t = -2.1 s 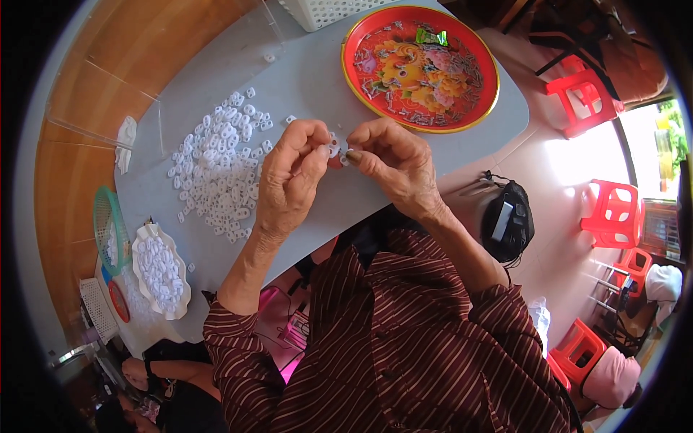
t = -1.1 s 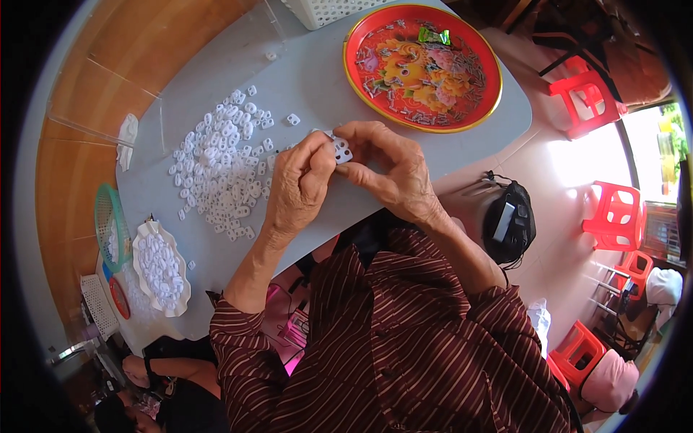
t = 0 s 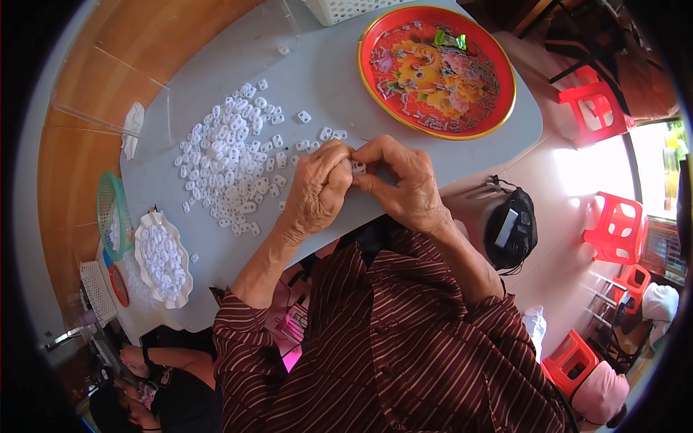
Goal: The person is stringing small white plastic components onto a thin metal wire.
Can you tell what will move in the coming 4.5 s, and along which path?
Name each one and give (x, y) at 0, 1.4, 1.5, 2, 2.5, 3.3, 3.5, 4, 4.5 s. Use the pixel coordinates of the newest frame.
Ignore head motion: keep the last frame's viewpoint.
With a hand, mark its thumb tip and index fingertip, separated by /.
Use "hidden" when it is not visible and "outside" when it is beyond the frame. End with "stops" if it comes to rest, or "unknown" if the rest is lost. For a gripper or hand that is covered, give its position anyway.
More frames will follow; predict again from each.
flat white plastic piece with holes: (304, 116) (304, 116) (304, 116) (305, 106) (312, 132) (316, 137) (331, 140) (331, 152) (338, 155)
left hand: (343, 160)/(344, 162) (369, 186)/(365, 193) (370, 184)/(367, 192) (313, 138)/(328, 156) (295, 124)/(317, 144) (316, 137)/(323, 139) (325, 141)/(331, 149) (323, 150)/(332, 160) (330, 153)/(337, 163)
right hand: (355, 180)/(361, 161) (324, 107)/(311, 100) (317, 112)/(306, 106) (322, 106)/(311, 107) (325, 126)/(316, 123) (333, 135)/(331, 131) (361, 115)/(360, 113) (439, 81)/(436, 78) (431, 78)/(433, 74)

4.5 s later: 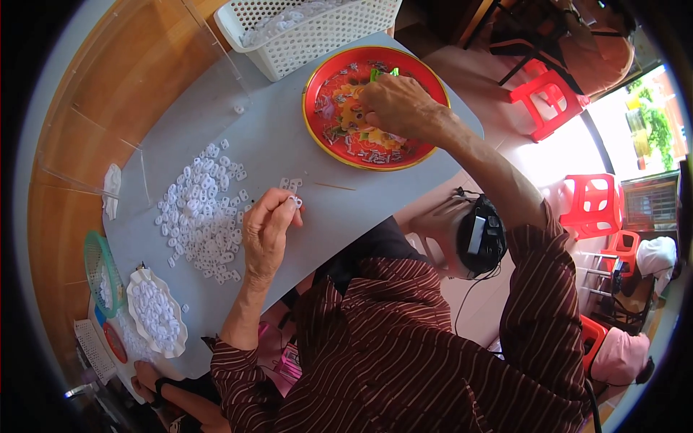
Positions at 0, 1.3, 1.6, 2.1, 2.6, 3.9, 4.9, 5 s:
right hand: (371, 114)/(373, 110) (382, 115)/(374, 114) (386, 108)/(378, 108) (389, 113)/(381, 110) (385, 116)/(377, 114) (311, 200)/(306, 192) (313, 195)/(310, 193) (312, 200)/(311, 201)

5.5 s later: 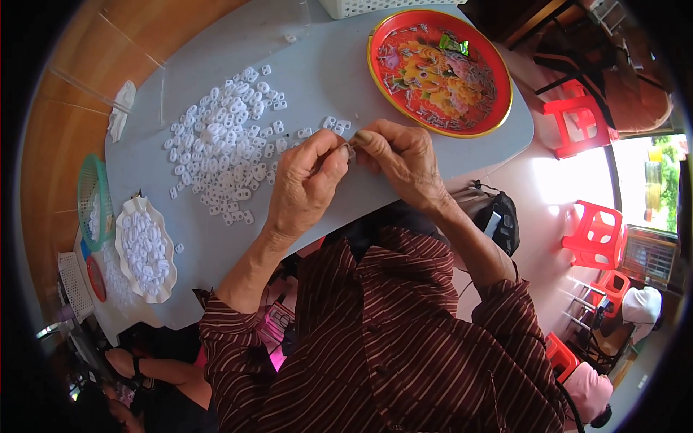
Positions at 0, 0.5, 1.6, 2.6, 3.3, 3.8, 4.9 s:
flat white plastic piece with holes: (349, 152) hidden (355, 153) (367, 149) (363, 153) (333, 143) (342, 153)
white oval plastic cap: hidden hidden hidden hidden (279, 144) (315, 145) (326, 141)
left hand: (343, 150)/(338, 157) (351, 152)/(343, 158) (350, 156)/(346, 163) (249, 185)/(251, 168) (271, 148)/(273, 141) (304, 142)/(309, 142) (320, 133)/(322, 146)
right hand: (356, 139)/(360, 148) (358, 142)/(363, 152) (363, 145)/(363, 146) (362, 155)/(363, 150) (361, 158)/(362, 154) (333, 151)/(330, 146) (343, 159)/(340, 132)

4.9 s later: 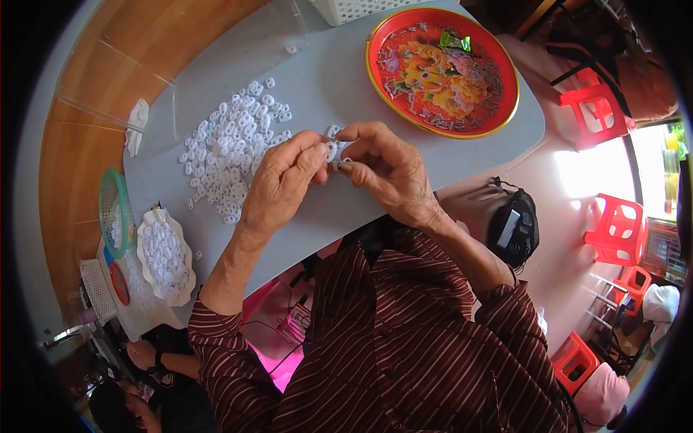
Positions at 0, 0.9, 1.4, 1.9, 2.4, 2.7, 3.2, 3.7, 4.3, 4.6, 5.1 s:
flat white plastic piece with holes: (346, 161) (348, 159) (346, 160) (344, 168) (347, 174) (347, 179) (347, 175) (347, 177) (346, 166) (344, 160) hidden
white oval plastic cap: (330, 150) (342, 154) (341, 155) (340, 162) (344, 171) (344, 178) (344, 173) (345, 175) (345, 164) (342, 159) hidden
left hand: (323, 144)/(328, 155) (336, 153)/(332, 162) (332, 150)/(328, 162) (330, 150)/(327, 160) (334, 162)/(333, 167) (335, 165)/(334, 170) (336, 162)/(336, 166) (336, 162)/(335, 166) (335, 155)/(330, 165) (335, 167)/(330, 177) (230, 186)/(230, 177)
right hand: (348, 167)/(344, 140) (348, 166)/(344, 145) (348, 166)/(345, 146) (337, 182)/(342, 150) (339, 188)/(349, 166) (338, 193)/(352, 173) (338, 189)/(352, 169) (338, 192)/(353, 171) (348, 178)/(347, 156) (350, 172)/(345, 162) outside

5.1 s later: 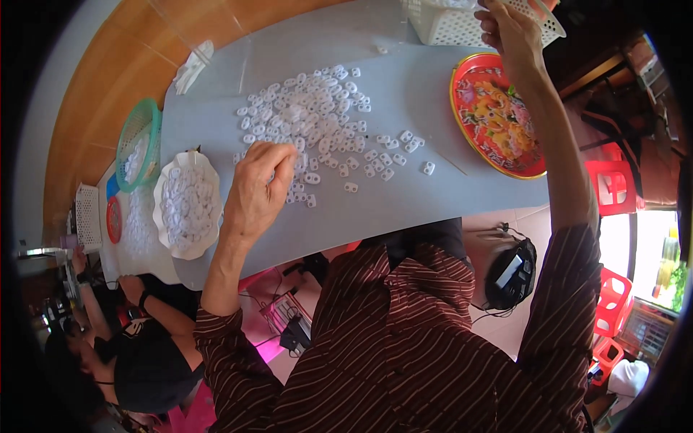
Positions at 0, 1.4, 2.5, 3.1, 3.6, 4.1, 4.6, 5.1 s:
flat white plastic piece with holes: (429, 168) (412, 162) (414, 174) stops
left hand: (288, 158)/(290, 150) (402, 167)/(401, 159) (412, 172)/(411, 175) stops
right hand: (511, 7)/(498, 12) (424, 171)/(422, 158) (470, 108)/(472, 105) (479, 106)/(478, 105) (488, 105)/(477, 99) (496, 110)/(489, 104) (494, 107)/(494, 106) (495, 110)/(500, 108)

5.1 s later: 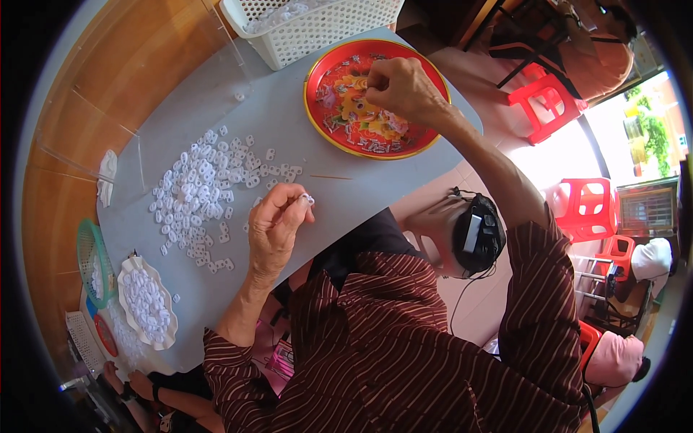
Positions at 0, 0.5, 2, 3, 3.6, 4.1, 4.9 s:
flat white plastic piece with holes: (307, 198) (304, 198) (306, 193) (307, 192) (309, 195) (309, 193) (303, 185)
left hand: (304, 200)/(307, 201) (299, 198)/(303, 199) (299, 192)/(304, 195) (300, 193)/(303, 195) (306, 197)/(313, 198) (305, 193)/(312, 195) (277, 185)/(282, 182)
right hand: (375, 94)/(380, 90) (362, 111)/(353, 101) (315, 186)/(312, 165) (311, 177)/(313, 186) (311, 185)/(319, 188) (316, 172)/(313, 180) (307, 184)/(310, 186)

